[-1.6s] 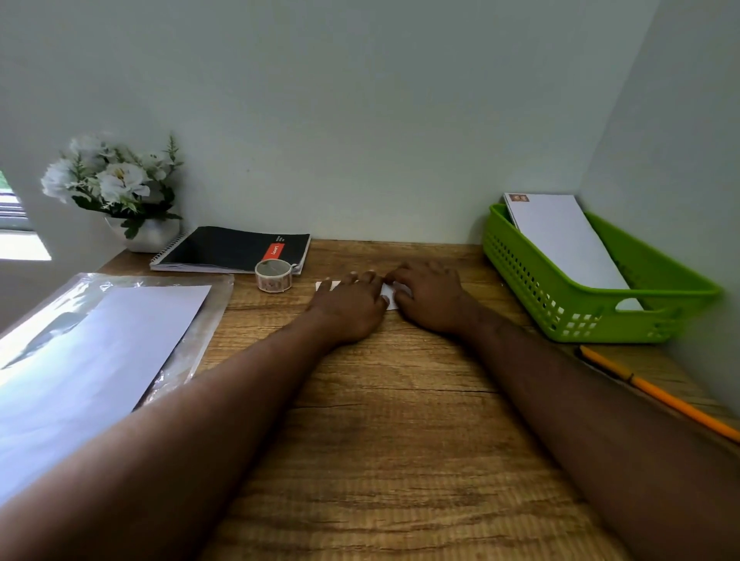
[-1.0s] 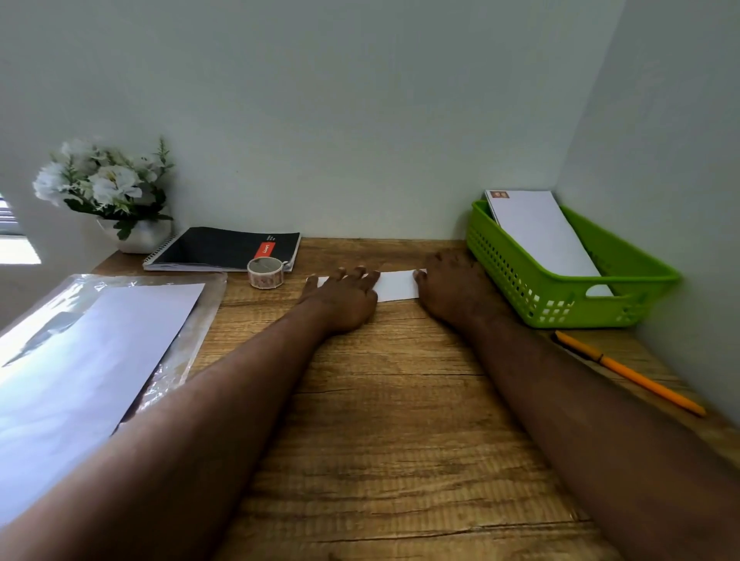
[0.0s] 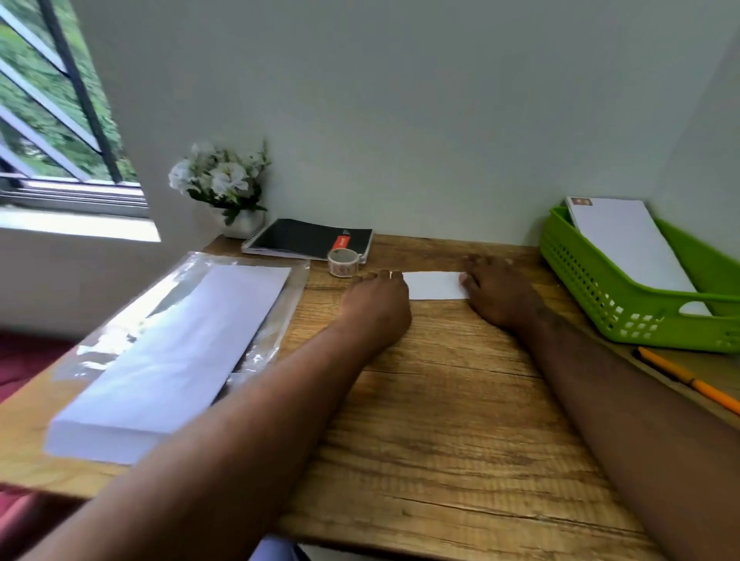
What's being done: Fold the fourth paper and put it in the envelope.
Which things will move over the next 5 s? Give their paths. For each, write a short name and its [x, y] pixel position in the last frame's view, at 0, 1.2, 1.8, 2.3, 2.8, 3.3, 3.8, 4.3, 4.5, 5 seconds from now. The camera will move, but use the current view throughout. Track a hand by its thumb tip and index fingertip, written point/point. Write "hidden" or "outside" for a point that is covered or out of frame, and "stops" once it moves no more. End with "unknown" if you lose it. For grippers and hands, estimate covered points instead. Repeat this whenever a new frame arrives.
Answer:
folded white paper: [432, 286] [474, 280] [474, 280] [474, 280] [474, 280] [474, 280] [474, 280] [439, 283] [440, 286] [456, 299]
long white envelope: [187, 345] [406, 211] [393, 192] [334, 245] [344, 236] [327, 235] [321, 224] [323, 235] stops
left hand: [404, 297]/[399, 280] [394, 162]/[410, 178] [412, 196]/[447, 223] [286, 196]/[351, 209] [304, 193]/[369, 195] [261, 192]/[333, 200] [286, 192]/[344, 203] [279, 202]/[322, 207] stops
right hand: [465, 273]/[464, 258] [402, 216]/[402, 196] [385, 222]/[399, 203] [353, 296]/[363, 269] [380, 271]/[369, 239] [388, 285]/[367, 234] [391, 281]/[377, 232] [443, 295]/[448, 269] [441, 294]/[457, 268] [428, 299]/[446, 281]

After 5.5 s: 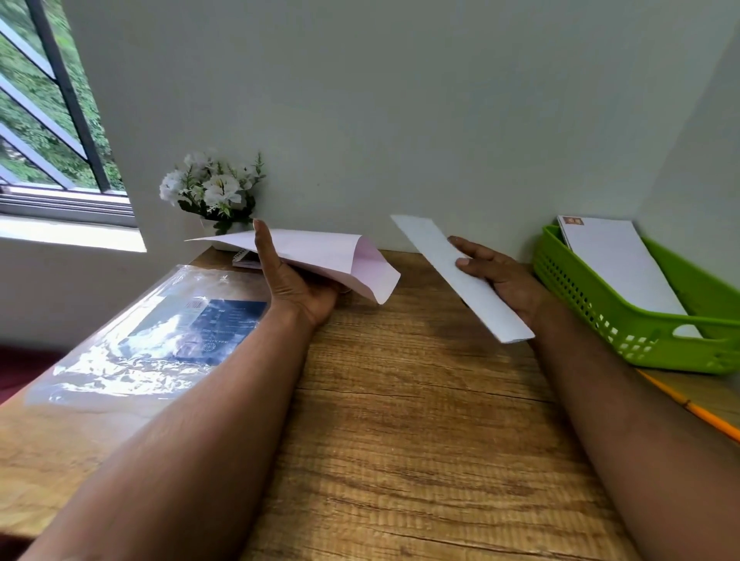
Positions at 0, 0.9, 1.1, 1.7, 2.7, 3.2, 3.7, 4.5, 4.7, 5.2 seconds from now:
folded white paper: [462, 279] [442, 302] [412, 302] [391, 275] hidden hidden hidden hidden hidden hidden
long white envelope: [314, 250] [313, 250] [318, 253] [315, 252] [376, 246] [425, 299] [436, 297] [436, 309] [434, 310] [437, 293]
left hand: [272, 219]/[315, 221] [276, 219]/[323, 224] [283, 220]/[330, 221] [276, 221]/[323, 221] [346, 219]/[402, 235] [417, 293]/[392, 278] [428, 306]/[416, 316] [419, 358]/[419, 352] [394, 354]/[396, 349] [462, 363]/[461, 347]
right hand: [455, 265]/[445, 242] [423, 284]/[431, 284] [414, 246]/[418, 278] [421, 274]/[403, 235] [409, 292]/[402, 259] [425, 382]/[400, 330] [432, 351]/[424, 333] [455, 368]/[467, 361] [473, 371]/[486, 362] [479, 372]/[491, 363]

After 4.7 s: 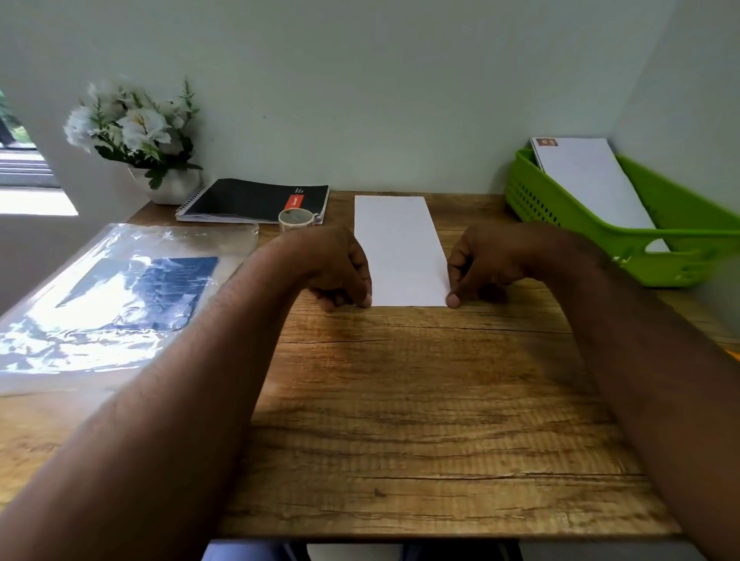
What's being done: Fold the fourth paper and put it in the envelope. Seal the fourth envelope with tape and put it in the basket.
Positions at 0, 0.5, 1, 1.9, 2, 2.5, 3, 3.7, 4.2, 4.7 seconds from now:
long white envelope: [401, 248] [405, 228] [382, 215] [409, 265] [402, 280] [408, 270] [366, 275] [376, 271] stops
roll of patterned tape: [296, 221] [296, 221] [296, 221] [296, 221] [296, 221] [296, 221] [311, 214] [393, 222] [394, 217] [392, 216]
left hand: [363, 299]/[365, 294] [435, 301]/[433, 285] [432, 272]/[439, 255] [397, 240]/[388, 217] [403, 256]/[393, 231] [394, 262]/[384, 239] [316, 222]/[309, 215] [383, 209]/[387, 220] [385, 198]/[393, 213] [385, 199]/[390, 213]
right hand: [445, 309]/[459, 298] [451, 308]/[464, 298] [433, 273]/[435, 271] [423, 262]/[424, 235] [404, 268]/[407, 237] [430, 264]/[441, 230] [395, 262]/[402, 231] [406, 230]/[402, 211] [407, 225]/[403, 198] [407, 225]/[405, 207]

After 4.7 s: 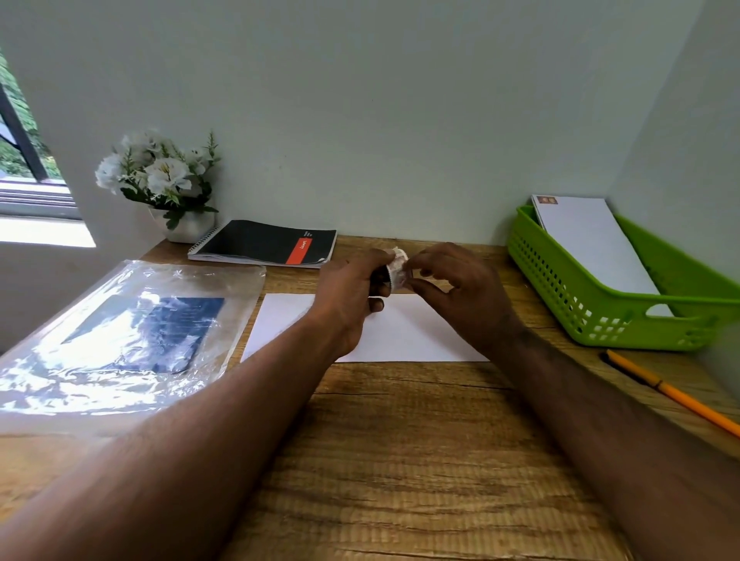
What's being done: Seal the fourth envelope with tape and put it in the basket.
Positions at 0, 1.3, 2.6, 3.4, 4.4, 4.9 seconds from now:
long white envelope: [376, 327] [376, 327] [376, 327] [376, 327] [344, 324] [343, 324]
roll of patterned tape: [394, 272] [399, 271] [296, 264] stops
small piece of patterned tape: hidden hidden [428, 256] [419, 273] [460, 307] [453, 286]
left hand: [389, 253]/[393, 264] [406, 271]/[411, 286] [298, 262]/[300, 261] [410, 276]/[415, 285] [456, 334]/[455, 287] [453, 304]/[440, 278]
right hand: [409, 278]/[408, 261] [403, 289]/[410, 231] [436, 253]/[435, 257] [429, 270]/[434, 242] [461, 302]/[459, 282] [455, 285]/[458, 265]

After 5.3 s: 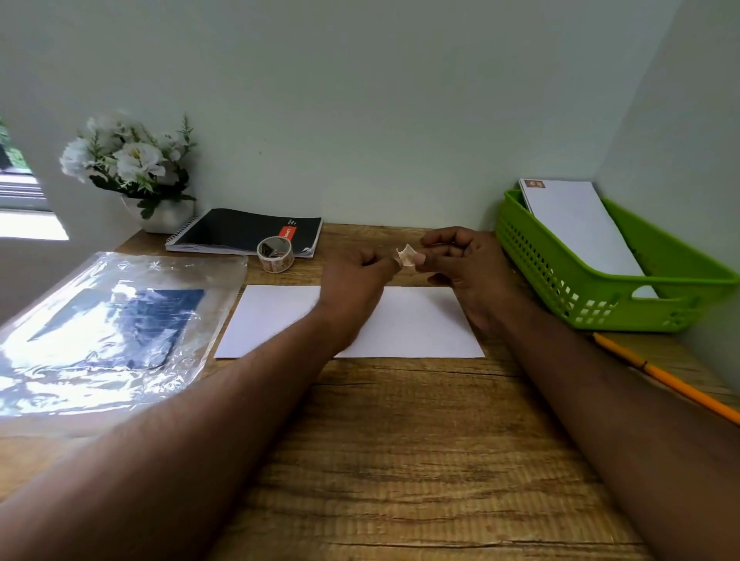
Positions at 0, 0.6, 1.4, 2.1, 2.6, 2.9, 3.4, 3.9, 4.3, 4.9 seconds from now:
small piece of patterned tape: [408, 257] [403, 264] [448, 279] [447, 292] stops
left hand: [400, 254]/[399, 270] [389, 254]/[392, 262] [435, 311]/[433, 285] [437, 313]/[439, 277] [436, 312]/[438, 281] [436, 312]/[438, 279] [441, 315]/[443, 287] [442, 315]/[443, 289] [442, 317]/[436, 269] [442, 316]/[443, 289]
right hand: [413, 257]/[422, 241] [416, 268]/[411, 243] [454, 269]/[471, 241] [453, 282]/[463, 260] [450, 285]/[454, 274] [449, 283]/[454, 273] [448, 285]/[453, 274] [448, 287]/[446, 277] [451, 284]/[455, 269] [447, 292]/[448, 277]

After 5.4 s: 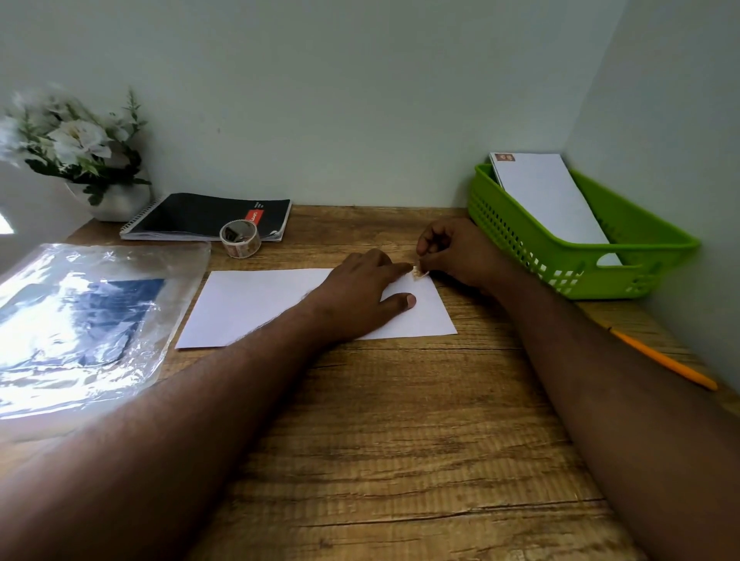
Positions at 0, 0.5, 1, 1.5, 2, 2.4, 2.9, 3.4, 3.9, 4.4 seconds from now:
right hand: [421, 267]/[419, 256] [419, 271]/[422, 256] [418, 277]/[416, 269] [427, 255]/[427, 250] [422, 277]/[426, 271] [423, 281]/[427, 274] [406, 266]/[413, 266] [424, 281]/[426, 273] [424, 279]/[418, 277] [425, 279]/[418, 275]

